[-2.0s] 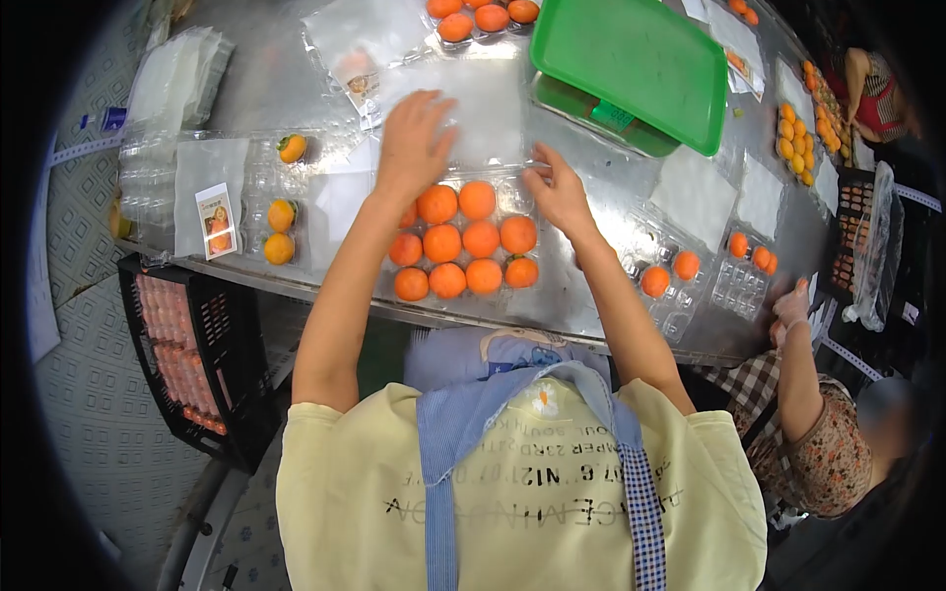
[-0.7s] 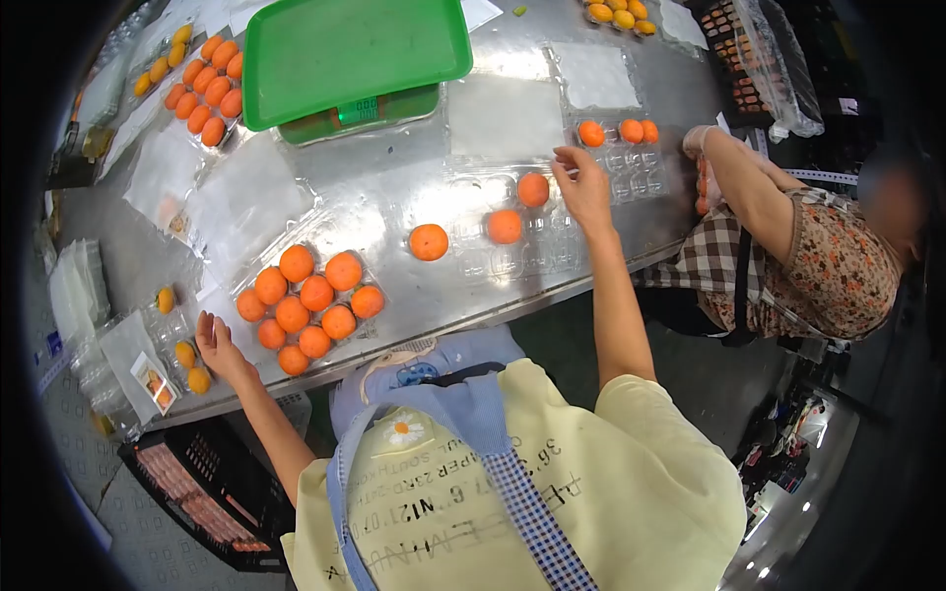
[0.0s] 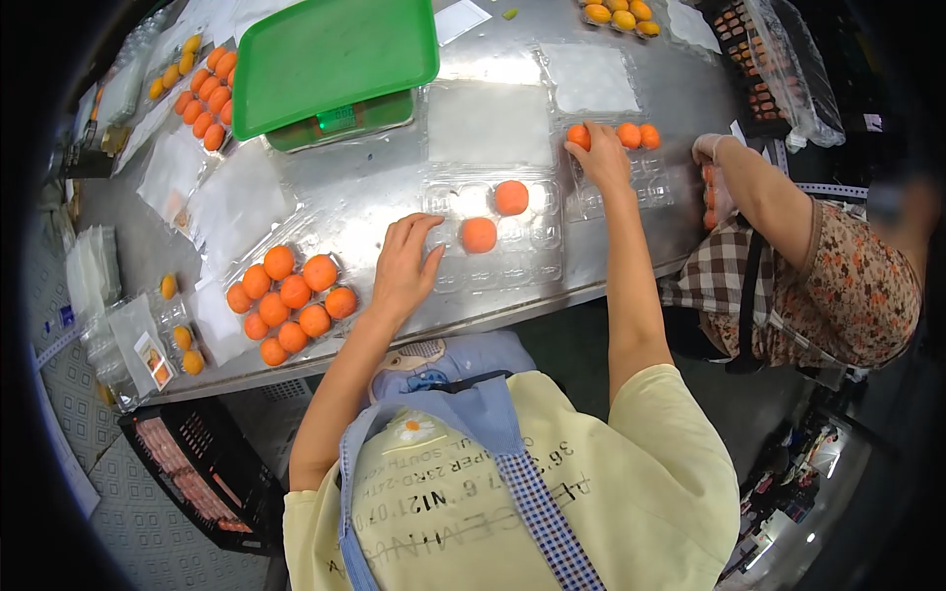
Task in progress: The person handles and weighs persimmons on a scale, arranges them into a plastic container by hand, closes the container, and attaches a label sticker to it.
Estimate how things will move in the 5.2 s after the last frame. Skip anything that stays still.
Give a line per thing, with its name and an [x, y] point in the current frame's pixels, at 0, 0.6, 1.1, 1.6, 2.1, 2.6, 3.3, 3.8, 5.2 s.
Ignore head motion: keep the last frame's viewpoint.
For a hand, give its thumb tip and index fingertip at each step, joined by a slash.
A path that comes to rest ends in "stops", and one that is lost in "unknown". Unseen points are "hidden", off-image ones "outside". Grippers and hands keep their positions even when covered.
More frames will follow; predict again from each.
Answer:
orange persimmon: [579, 137] [592, 140] [519, 202] [447, 250] [378, 285] [302, 260] [299, 245] stops
orange persimmon: [628, 134] [628, 134] [628, 134] [628, 134] [628, 134] [628, 134] [628, 134] [664, 130] [569, 197]
left hand: [439, 251]/[439, 220] [505, 221]/[502, 193] [506, 205]/[507, 179] [434, 247]/[437, 228] [297, 299]/[319, 288] [234, 354]/[238, 343] [246, 331]/[250, 321] [380, 264]/[384, 258] [429, 258]/[430, 251]
right hand: [572, 144]/[589, 121] [587, 157]/[600, 120] [535, 222]/[547, 166] [455, 277]/[449, 225] [375, 292]/[365, 282] [303, 284]/[289, 248] [465, 158]/[472, 129] [673, 131]/[693, 105] [567, 208]/[581, 181]

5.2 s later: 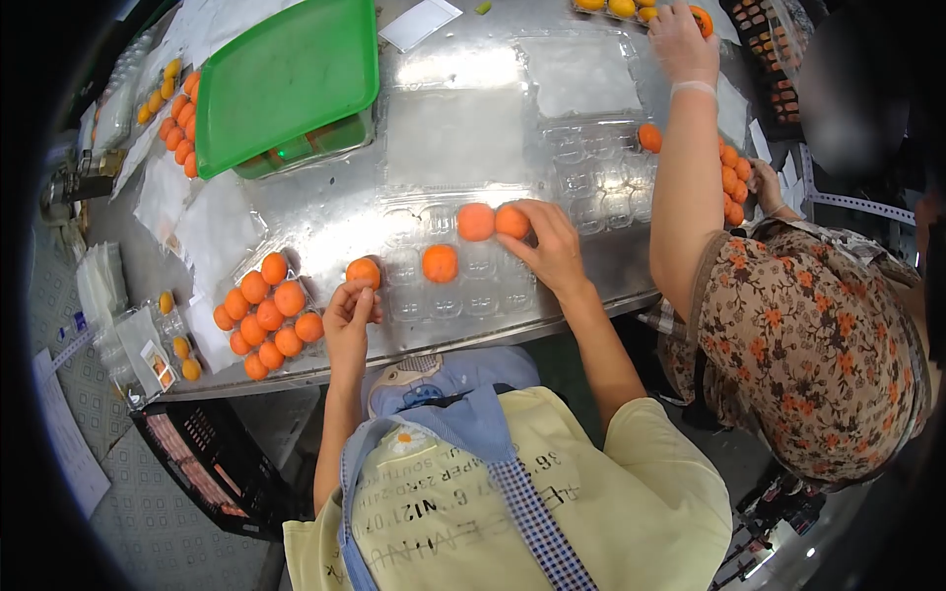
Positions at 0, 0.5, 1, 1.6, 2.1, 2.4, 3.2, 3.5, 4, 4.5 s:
empty clear clamshell container: [594, 140] [594, 140] [594, 140] [591, 158] [520, 172] [455, 196] [183, 328] [159, 359] [162, 396] hidden
orange persimmon: [650, 137] [650, 137] [646, 150] [640, 166] [569, 192] [544, 186] [440, 166] [421, 182] [418, 195] [416, 210]
left hand: [367, 291]/[370, 282] [373, 299]/[377, 290] [441, 271]/[442, 259] [577, 167]/[558, 154] [485, 199]/[487, 173] [390, 253]/[392, 216] [173, 389]/[167, 370] [162, 423]/[158, 406] [165, 449]/[159, 439] unknown
right hand: [506, 235]/[519, 207] [598, 172]/[614, 155] [731, 11]/outside [748, 59]/[725, 24] [574, 204]/[588, 180] [556, 203]/[556, 179] [422, 164]/[401, 160] [385, 210]/[390, 175] [386, 205]/[393, 176] [364, 224]/[360, 214]

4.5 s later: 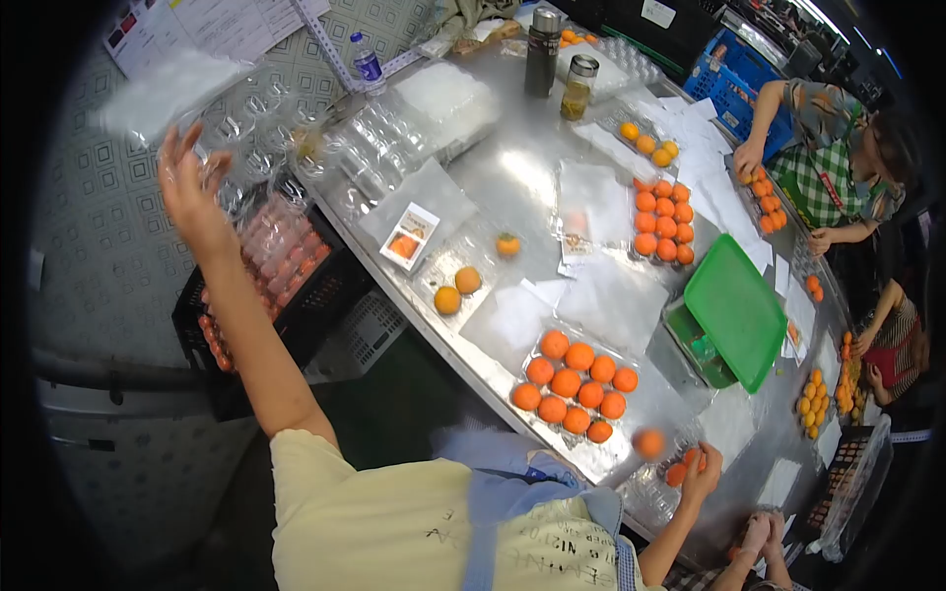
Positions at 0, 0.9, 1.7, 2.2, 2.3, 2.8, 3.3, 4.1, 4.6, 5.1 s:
clear clamshell container of persimmons: [578, 386] [578, 386] [578, 386] [578, 386] [578, 386] [578, 386] [577, 391] [635, 391] [761, 333] [754, 329]
empty clear clamshell container: [222, 133] [404, 120] [420, 139] stops
orange persimmon: [625, 380] [625, 380] [625, 380] [625, 380] [625, 380] [625, 380] [627, 382] [690, 392] [793, 350] [782, 344]
orange persimmon: [551, 409] [551, 409] [551, 409] [551, 409] [551, 409] [551, 409] [551, 416] [602, 421] [740, 344] [733, 338]
left hand: [189, 151]/[183, 127] [415, 144]/[420, 129] [550, 352]/[557, 340] [649, 462]/[661, 452] [643, 446]/[653, 436] [517, 371]/[515, 360] [519, 383]/[519, 385] [574, 373]/[574, 376] [743, 296]/[733, 297] [727, 294]/[722, 282]
right hand: [700, 453]/[703, 446] [674, 435]/[674, 429] [689, 508]/[694, 503] [670, 508]/[678, 505] [646, 499]/[654, 494] [648, 405]/[656, 392] [649, 355]/[644, 352] [725, 359]/[718, 355] [818, 333]/[812, 335] [800, 330]/[799, 329]

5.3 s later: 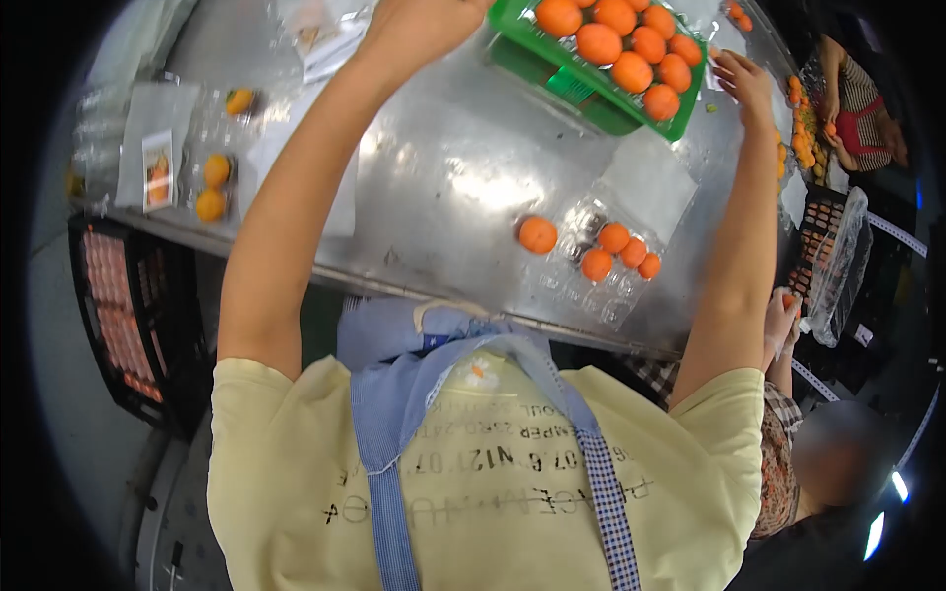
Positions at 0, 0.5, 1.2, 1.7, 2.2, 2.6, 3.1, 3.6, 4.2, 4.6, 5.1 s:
orange persimmon: [599, 43] [599, 43] [594, 48] [609, 41] [614, 40] [607, 41] [662, 76] [642, 72] [626, 41] [645, 77] [513, 225]
left hand: [492, 0]/outside [408, 43]/[412, 35] outside outside [443, 129]/[451, 121] [440, 156]/[448, 149] [474, 149]/[482, 141] [500, 162]/[507, 155] [511, 142]/[517, 147] [512, 152]/[516, 155] [523, 200]/[524, 206]
right hand: [719, 52]/[718, 51] [721, 50]/[716, 48] [704, 36]/[705, 39] [707, 41]/[708, 32] [615, 61]/[632, 33] [594, 57]/[624, 26] [694, 79]/[659, 55] [652, 77]/[643, 44] [604, 52]/[648, 28] [619, 78]/[656, 53] [513, 247]/[535, 201]

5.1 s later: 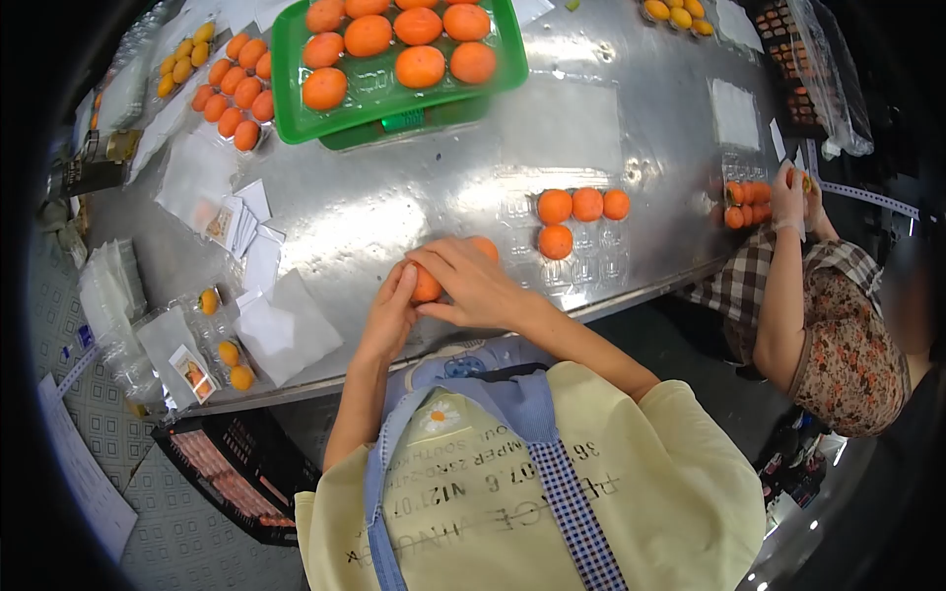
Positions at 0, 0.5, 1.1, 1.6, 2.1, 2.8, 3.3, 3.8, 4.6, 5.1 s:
orange persimmon: [423, 282] [604, 246] [588, 238] stops
orange persimmon: [482, 251] [476, 254] [483, 253] [523, 271] [541, 242] [530, 239] [521, 247] stops
left hand: [409, 262]/[429, 254] [474, 282]/[469, 240] [501, 282]/[493, 234] [528, 301]/[534, 253] [510, 287]/[504, 255] [497, 288]/[490, 259] [497, 287]/[492, 261] [489, 286]/[485, 261] [231, 362]/[217, 369] [226, 365]/[205, 376]
right hand: [424, 307]/[412, 261] [602, 266]/[615, 230] [596, 256]/[600, 228] [528, 302]/[541, 249] [550, 270]/[569, 224] [544, 259]/[545, 226] [538, 265]/[535, 235] [530, 267]/[533, 230] [442, 306]/[425, 302] [426, 323]/[411, 320]

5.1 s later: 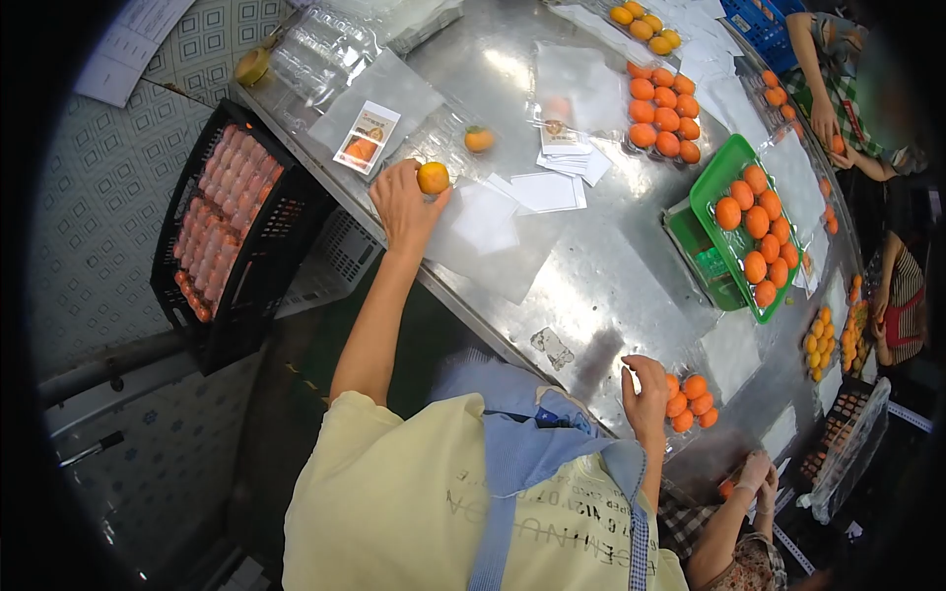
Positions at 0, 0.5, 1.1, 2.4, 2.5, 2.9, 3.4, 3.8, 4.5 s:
yellow persimmon: [432, 177] [536, 248] [429, 186] [618, 322] [616, 324] [730, 308] [748, 240] [737, 247] [433, 176]
left hand: [445, 189]/[421, 166] [542, 269]/[536, 221] [441, 200]/[421, 174] [619, 270]/[632, 310] [617, 275]/[629, 313] [622, 296]/[623, 316] [616, 311]/[616, 314] [627, 300]/[625, 299] [447, 179]/[432, 159]
right hand: [630, 372]/[630, 362] [590, 333]/[590, 318] [593, 340]/[591, 329] [625, 348]/[647, 306] [617, 352]/[639, 308] [724, 322]/[749, 303] [745, 252]/[765, 237] [737, 260]/[757, 241] [608, 340]/[613, 322]

